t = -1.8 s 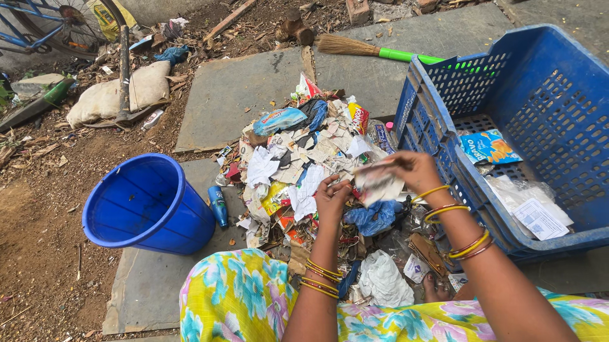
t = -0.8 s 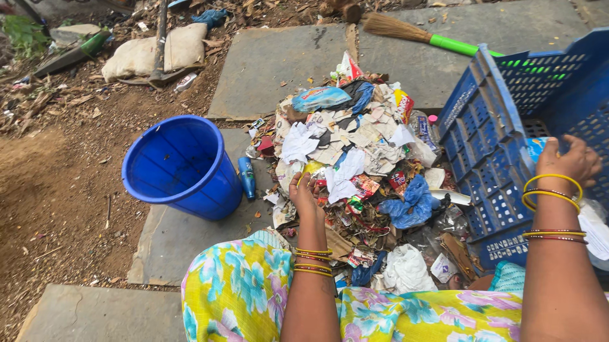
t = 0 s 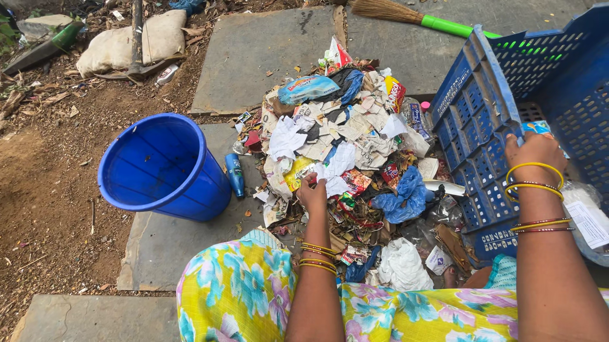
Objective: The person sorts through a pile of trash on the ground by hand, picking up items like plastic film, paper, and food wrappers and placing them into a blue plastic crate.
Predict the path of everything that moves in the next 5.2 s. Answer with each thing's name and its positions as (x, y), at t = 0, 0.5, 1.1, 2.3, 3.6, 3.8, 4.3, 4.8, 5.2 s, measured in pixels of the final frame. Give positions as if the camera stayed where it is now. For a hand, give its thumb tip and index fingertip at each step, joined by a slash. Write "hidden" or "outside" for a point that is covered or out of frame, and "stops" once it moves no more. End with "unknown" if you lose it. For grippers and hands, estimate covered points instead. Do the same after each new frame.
thin blue plastic bag: (404, 198) (404, 198) (404, 198) (389, 188) (402, 188) (394, 191) (349, 158) (383, 165) (381, 169)
left hand: (323, 181)/(314, 176) (391, 208)/(392, 199) (405, 246)/(402, 219) (375, 165)/(380, 154) (400, 189)/(374, 146) (378, 178)/(368, 154) (335, 163)/(326, 156) (377, 176)/(373, 165) (376, 178)/(361, 156)
right hand: (509, 137)/(527, 140) (511, 138)/(525, 145) (509, 136)/(523, 145) (426, 154)/(432, 145) (399, 171)/(391, 158) (391, 175)/(383, 159) (376, 172)/(369, 168) (396, 155)/(385, 160) (392, 161)/(385, 163)

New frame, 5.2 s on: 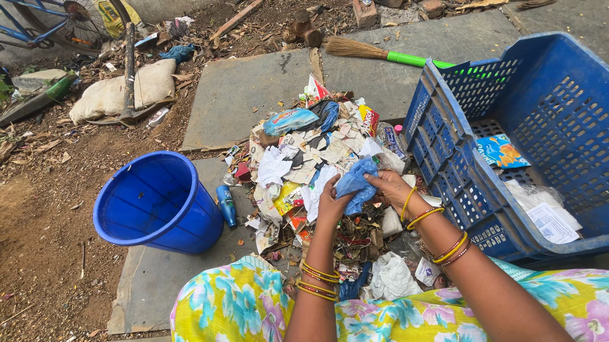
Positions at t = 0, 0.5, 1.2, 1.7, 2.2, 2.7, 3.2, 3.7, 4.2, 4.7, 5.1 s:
thin blue plastic bag: (357, 183) (348, 187) (357, 178) (359, 177) (353, 190) (472, 115) (517, 191) stops
left hand: (355, 193)/(340, 175) (349, 193)/(332, 174) (350, 186)/(344, 184) (364, 189)/(356, 186) (347, 198)/(346, 186) (352, 186)/(344, 177) (351, 184)/(346, 176) (336, 187)/(331, 179) (322, 188)/(317, 181) stops
right hand: (367, 176)/(361, 179) (355, 186)/(354, 187) (366, 178)/(360, 175) (366, 182)/(371, 165) (360, 190)/(354, 181) (487, 119)/(484, 110) (538, 154)/(557, 133) (438, 149)/(439, 137) (393, 221)/(396, 211) (391, 226)/(398, 211) (389, 220)/(401, 208)

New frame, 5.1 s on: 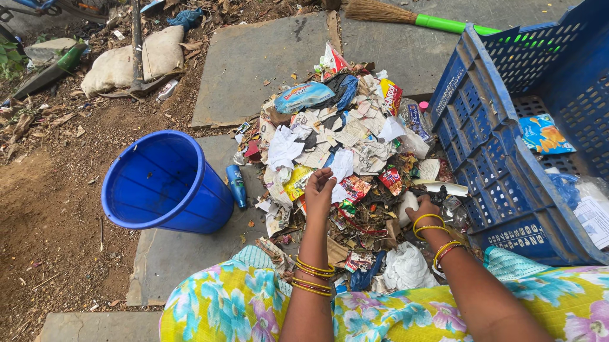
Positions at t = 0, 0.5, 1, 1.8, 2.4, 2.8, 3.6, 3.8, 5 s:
white foam piece: (407, 207) (405, 161) (370, 188) (376, 174) (381, 184) (383, 183) (389, 184) (392, 176) (409, 183)
white foam piece: (407, 205) (404, 160) (367, 181) (373, 170) (377, 178) (371, 164) (374, 171) (375, 169) (369, 178)
left hand: (334, 180)/(329, 171) (341, 178)/(336, 168) (366, 192)/(352, 164) (374, 185)/(354, 160) (368, 182)/(366, 167) (351, 172)/(363, 167) (379, 183)/(372, 179) (378, 183)/(373, 174) (367, 182)/(367, 179)
right hand: (405, 210)/(419, 198) (422, 163)/(437, 151) (390, 206)/(378, 190) (396, 184)/(396, 157) (393, 200)/(395, 153) (388, 210)/(391, 151) (412, 184)/(391, 170) (400, 173)/(405, 149) (401, 194)/(394, 171)

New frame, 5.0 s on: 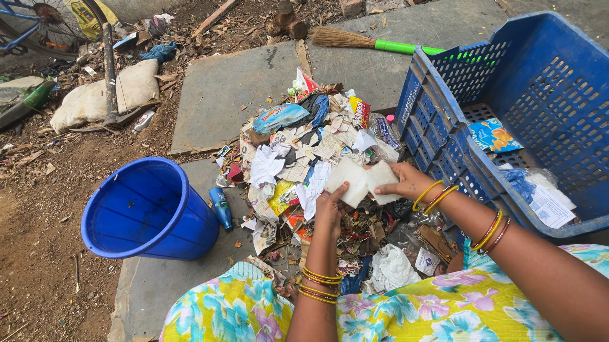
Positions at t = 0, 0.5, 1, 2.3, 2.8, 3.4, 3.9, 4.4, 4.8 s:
white foam piece: (383, 181) (398, 171) (537, 104) hidden hidden hidden hidden hidden hidden
white foam piece: (347, 181) (325, 180) (341, 177) (399, 182) (515, 120) hidden hidden hidden hidden
left hand: (345, 184)/(346, 182) (322, 184)/(322, 183) (340, 180)/(339, 179) (389, 191)/(377, 170) (374, 182)/(361, 164) (361, 178)/(350, 164) (329, 185)/(316, 173) (286, 193)/(276, 187) (263, 200)/(257, 200)
right hand: (376, 191)/(368, 172) (392, 180)/(393, 155) (528, 118)/(544, 74) (422, 181)/(415, 163) (532, 119)/(535, 110) (542, 123)/(557, 125) (448, 162)/(442, 126) (448, 161)/(470, 118) (459, 147)/(473, 125)

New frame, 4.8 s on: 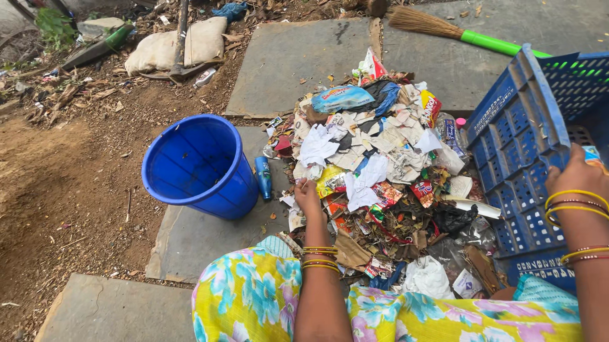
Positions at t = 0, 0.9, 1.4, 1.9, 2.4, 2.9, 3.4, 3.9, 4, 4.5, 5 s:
crumpled white paper sheet: (317, 145) (316, 145) (356, 146) (461, 190) (466, 171) (461, 185) (461, 197) (455, 206) (453, 207) (527, 162) outside
left hand: (309, 180)/(304, 179) (332, 161)/(320, 163) (377, 163)/(369, 153) (432, 193)/(442, 188) (462, 209)/(456, 185) (443, 194)/(441, 183) (457, 192)/(455, 182) (449, 194)/(443, 187) (444, 192)/(439, 189) (441, 188)/(431, 168) (436, 185)/(431, 171)
right hand: (550, 172)/(576, 151) (545, 176)/(576, 152) (533, 171)/(563, 141) (459, 182)/(451, 167) (470, 191)/(477, 189) (491, 183)/(498, 163) (464, 198)/(465, 179) (464, 200)/(466, 188) (463, 199)/(467, 190) (558, 162)/(555, 148) outside

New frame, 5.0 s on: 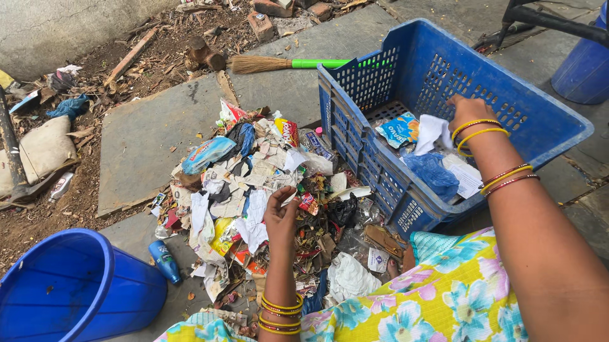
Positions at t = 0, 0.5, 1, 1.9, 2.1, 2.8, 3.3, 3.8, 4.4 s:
creased white paper scrap: (253, 220) (253, 220) (253, 220) (247, 220) (252, 217) (265, 212) (253, 208) (248, 210) (278, 198)
small white paper strip: hidden hidden hidden hidden hidden (302, 187) (302, 174) (309, 156) (430, 137)
left hand: (296, 200)/(289, 190) (264, 206)/(256, 199) (234, 243)/(225, 239) (266, 232)/(254, 228) (263, 226)/(254, 224) (266, 221)/(269, 210) (254, 225)/(255, 208) (266, 218)/(257, 201) (287, 214)/(280, 191)
right hand: (455, 126)/(448, 104) (407, 132)/(409, 114) (320, 204)/(314, 196) (318, 230)/(311, 220) (313, 223)/(307, 213) (303, 192)/(301, 181) (309, 176)/(309, 169) (325, 151)/(321, 146) (430, 129)/(423, 116)

